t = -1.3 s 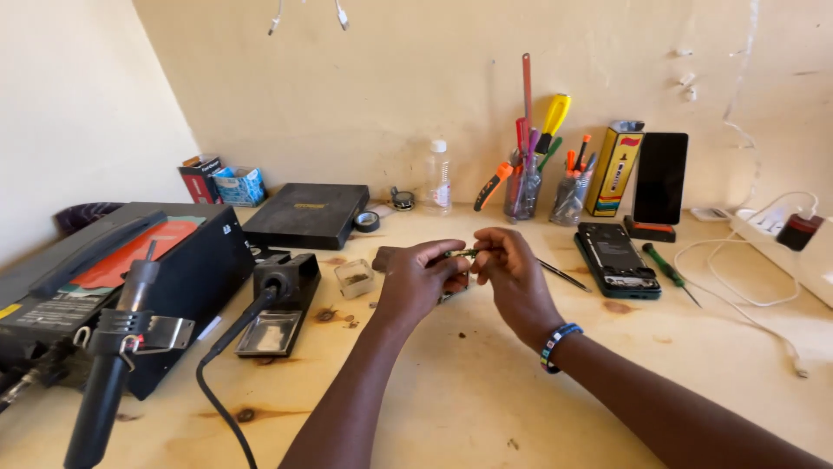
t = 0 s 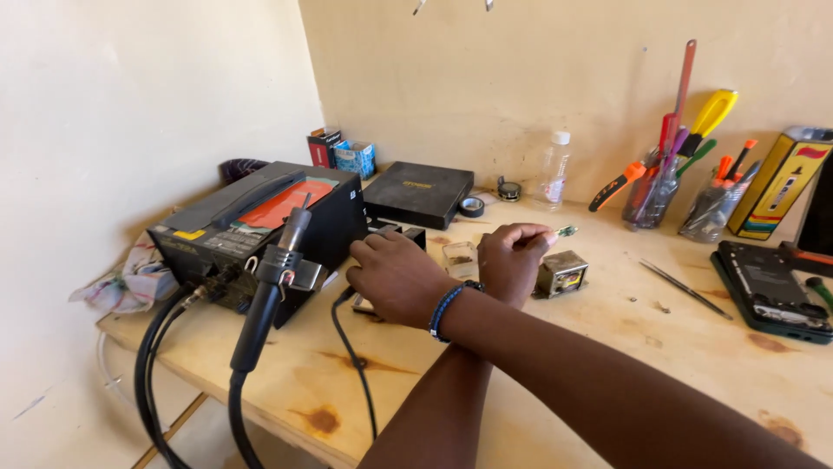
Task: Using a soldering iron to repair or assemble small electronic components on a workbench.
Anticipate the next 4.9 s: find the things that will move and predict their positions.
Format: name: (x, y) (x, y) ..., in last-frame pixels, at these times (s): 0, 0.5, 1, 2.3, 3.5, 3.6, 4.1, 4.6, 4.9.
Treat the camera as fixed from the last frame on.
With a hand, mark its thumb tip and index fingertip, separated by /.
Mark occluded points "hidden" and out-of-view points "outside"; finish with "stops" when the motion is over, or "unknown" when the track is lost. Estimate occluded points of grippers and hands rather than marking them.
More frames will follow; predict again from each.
small green circuit board: (564, 233) (557, 226) (549, 230) stops
black corded soldering iron: (364, 279) (666, 172) (670, 210) (648, 222) (645, 226) stops
left hand: (554, 234)/(551, 229) (550, 241)/(550, 240) (544, 244)/(541, 245) (545, 243)/(542, 239) stops
right hand: (358, 285)/(359, 276) (697, 150)/(679, 165) (645, 200)/(651, 203) (603, 218)/(621, 212) (600, 225)/(616, 218) stops

